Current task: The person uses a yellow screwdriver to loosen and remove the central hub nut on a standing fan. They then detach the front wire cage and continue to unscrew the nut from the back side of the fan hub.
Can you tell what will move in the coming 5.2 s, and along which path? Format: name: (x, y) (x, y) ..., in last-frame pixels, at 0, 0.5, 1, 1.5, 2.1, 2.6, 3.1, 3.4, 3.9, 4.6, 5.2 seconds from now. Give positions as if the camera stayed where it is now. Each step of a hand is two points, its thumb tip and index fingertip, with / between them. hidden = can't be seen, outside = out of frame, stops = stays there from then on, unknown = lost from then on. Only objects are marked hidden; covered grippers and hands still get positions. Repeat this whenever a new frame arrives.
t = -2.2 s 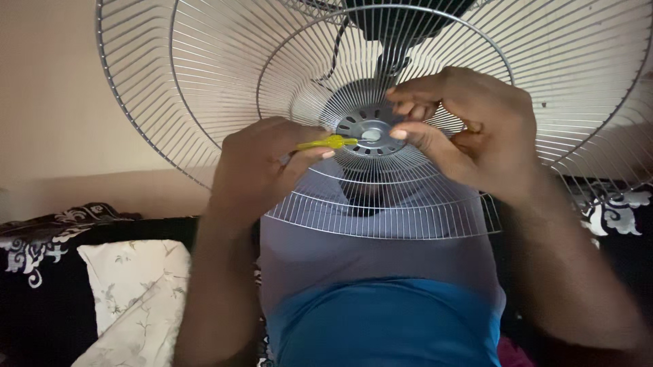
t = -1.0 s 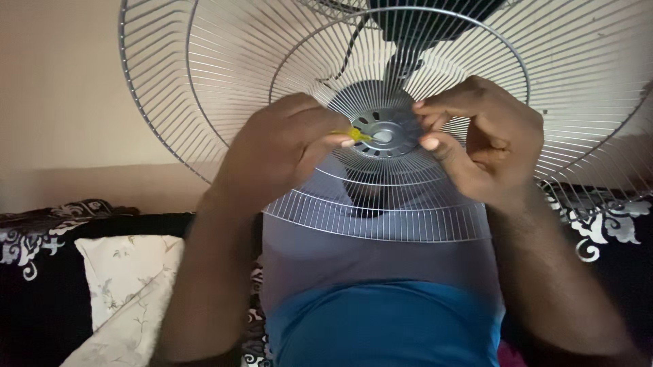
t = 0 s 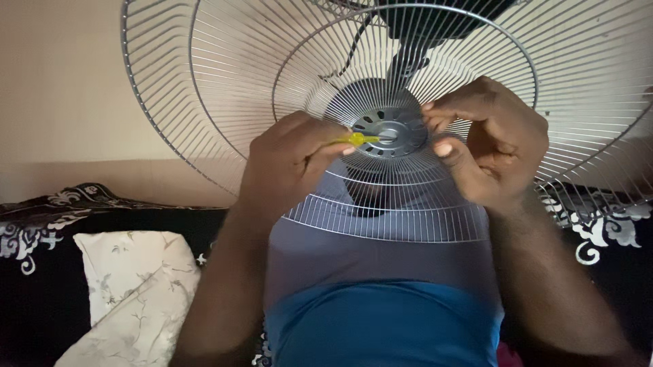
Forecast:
yellow-handled screwdriver: (356, 139) (360, 133) (357, 136) (351, 168) (352, 202) (352, 206) (379, 211) (444, 210) (449, 183) (435, 176) (424, 173)
left hand: (348, 147)/(346, 131) (345, 143)/(358, 125) (350, 140)/(348, 125) (350, 178)/(341, 177) (347, 210)/(342, 222) (345, 219)/(344, 220) (388, 227)/(382, 218) (408, 221)/(379, 180) (417, 162)/(367, 104) (410, 162)/(368, 116) (400, 160)/(352, 118)
right hand: (432, 138)/(432, 112) (433, 145)/(435, 114) (437, 147)/(437, 118) (440, 150)/(440, 124) (406, 188)/(399, 172) (462, 156)/(457, 164) (378, 219)/(384, 200) (419, 201)/(423, 182) (436, 163)/(454, 161) (418, 147)/(415, 151) (406, 148)/(409, 147)

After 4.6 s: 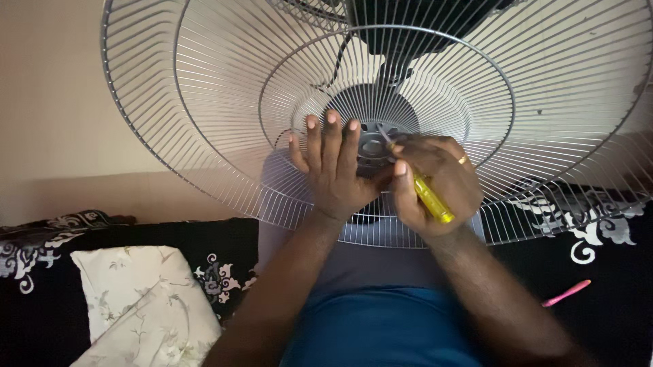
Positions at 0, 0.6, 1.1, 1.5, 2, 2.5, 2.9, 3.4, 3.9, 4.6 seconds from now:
yellow-handled screwdriver: (419, 182) (408, 181) (403, 181) (402, 180) (391, 179) (393, 185) (387, 180) (375, 181) (379, 182) (379, 188)
left hand: (398, 166)/(352, 121) (387, 164)/(336, 124) (387, 164)/(342, 125) (385, 166)/(350, 128) (379, 163)/(350, 127) (379, 163)/(350, 127) (376, 162)/(351, 125) (370, 159)/(347, 138) (373, 158)/(346, 140) (365, 159)/(347, 146)
right hand: (402, 154)/(399, 158) (389, 156)/(393, 154) (385, 158)/(388, 158) (380, 157)/(385, 154) (368, 160)/(375, 155) (368, 160)/(375, 157) (367, 159)/(374, 158) (354, 165)/(363, 159) (357, 159)/(365, 158) (353, 164)/(360, 158)

